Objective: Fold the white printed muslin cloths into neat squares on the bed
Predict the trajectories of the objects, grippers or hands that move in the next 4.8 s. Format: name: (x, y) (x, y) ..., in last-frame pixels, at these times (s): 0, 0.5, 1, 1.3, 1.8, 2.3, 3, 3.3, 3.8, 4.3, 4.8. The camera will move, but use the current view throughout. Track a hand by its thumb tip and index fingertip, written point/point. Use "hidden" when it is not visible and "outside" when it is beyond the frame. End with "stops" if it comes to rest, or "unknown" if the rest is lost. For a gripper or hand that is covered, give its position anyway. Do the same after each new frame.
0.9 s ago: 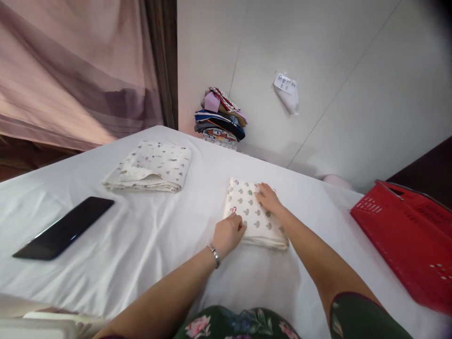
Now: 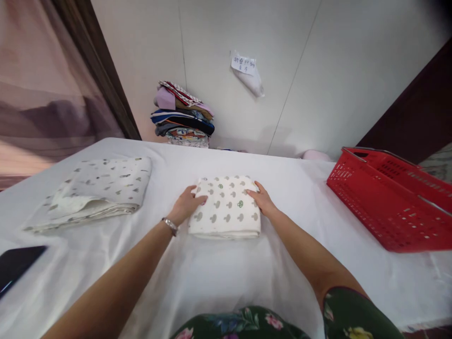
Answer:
white muslin cloth with grey tree print: (226, 206) (217, 191) (216, 189) (218, 189) (219, 189) (218, 190) (218, 190) (218, 190) stops
left hand: (205, 197)/(195, 187) (199, 189)/(191, 183) (231, 214)/(233, 207) (232, 209)/(233, 207) (232, 213)/(234, 207) (232, 212)/(235, 208) (233, 216)/(236, 211) (233, 219)/(235, 218) (234, 221)/(236, 221) (233, 231)/(239, 223) (206, 211)/(208, 204)
right hand: (247, 190)/(255, 182) (243, 191)/(251, 187) (238, 215)/(237, 211) (238, 217)/(237, 215) (241, 211)/(237, 215) (238, 215)/(242, 219) (241, 219)/(244, 224) (241, 219)/(244, 225) stops

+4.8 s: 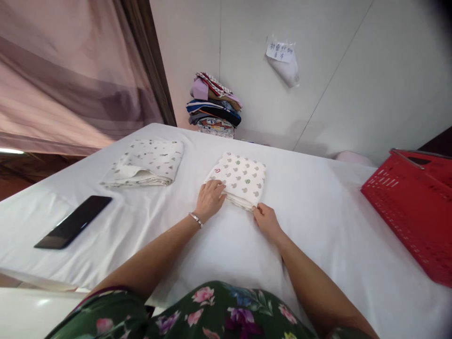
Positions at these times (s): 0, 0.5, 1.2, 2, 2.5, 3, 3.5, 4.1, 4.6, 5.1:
white muslin cloth with grey tree print: (237, 180) (238, 179) (237, 178) (237, 178) (236, 179) (237, 180) (237, 180) (237, 182) (246, 202) (263, 209)
left hand: (225, 194)/(226, 188) (222, 192)/(225, 189) (231, 191)/(233, 190) (235, 194)/(232, 195) (220, 193)/(221, 194) (224, 183)/(222, 174) (223, 184)/(221, 174) (223, 171)/(221, 178) (228, 190)/(228, 196) (245, 202)/(239, 202)
right hand: (254, 208)/(258, 217) (254, 209)/(256, 213) (251, 205)/(250, 203) (250, 203)/(250, 202) (251, 208)/(247, 207) (249, 205)/(248, 212) (242, 176)/(249, 170) unknown

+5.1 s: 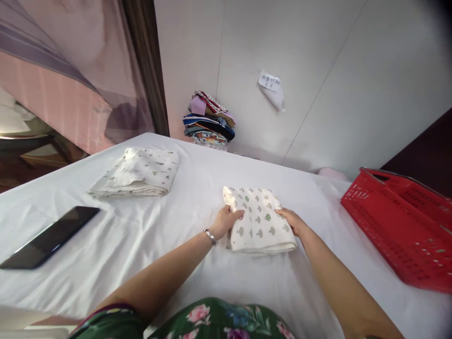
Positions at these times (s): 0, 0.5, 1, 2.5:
left hand: (243, 213)/(237, 212) (257, 216)/(247, 215) (236, 212)/(230, 214) (264, 206)/(262, 207)
right hand: (276, 212)/(272, 211) (275, 212)/(275, 213) (272, 212)/(275, 202) (262, 222)/(261, 209)

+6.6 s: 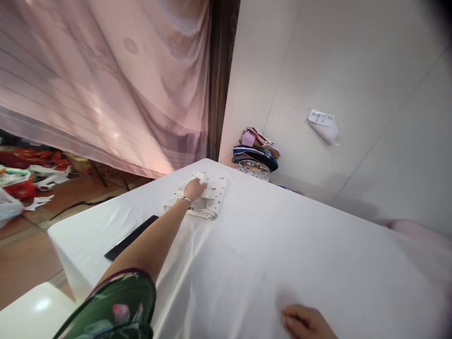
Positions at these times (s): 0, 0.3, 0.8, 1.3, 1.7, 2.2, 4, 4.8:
white muslin cloth with small mixed print: (203, 196) (232, 218) (267, 264) (281, 274) (286, 275) (280, 273) hidden (300, 249)
left hand: (207, 185)/(204, 185) (286, 267)/(290, 260) (256, 258)/(259, 239) (286, 220)/(289, 220) (276, 248)/(274, 235) (235, 232)/(232, 234) unknown

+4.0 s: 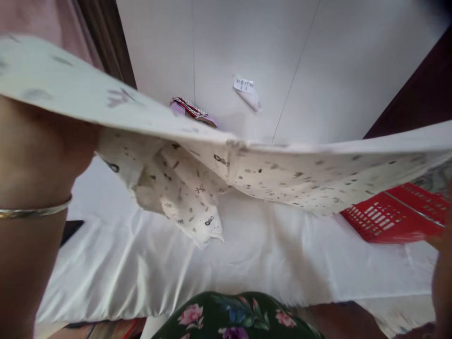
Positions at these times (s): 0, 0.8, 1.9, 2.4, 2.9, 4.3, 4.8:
white muslin cloth with small mixed print: hidden (232, 196) (222, 193) (228, 192) (228, 196) (261, 213) (252, 204)

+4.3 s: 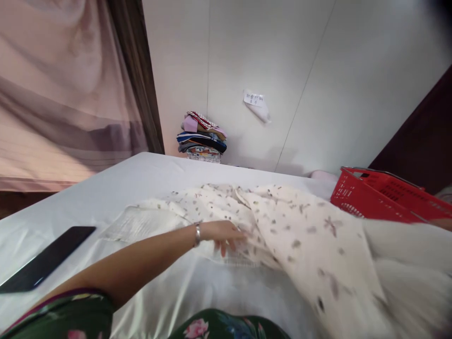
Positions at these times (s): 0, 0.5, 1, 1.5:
white muslin cloth with small mixed print: (268, 231) (259, 220) (250, 210) (237, 232)

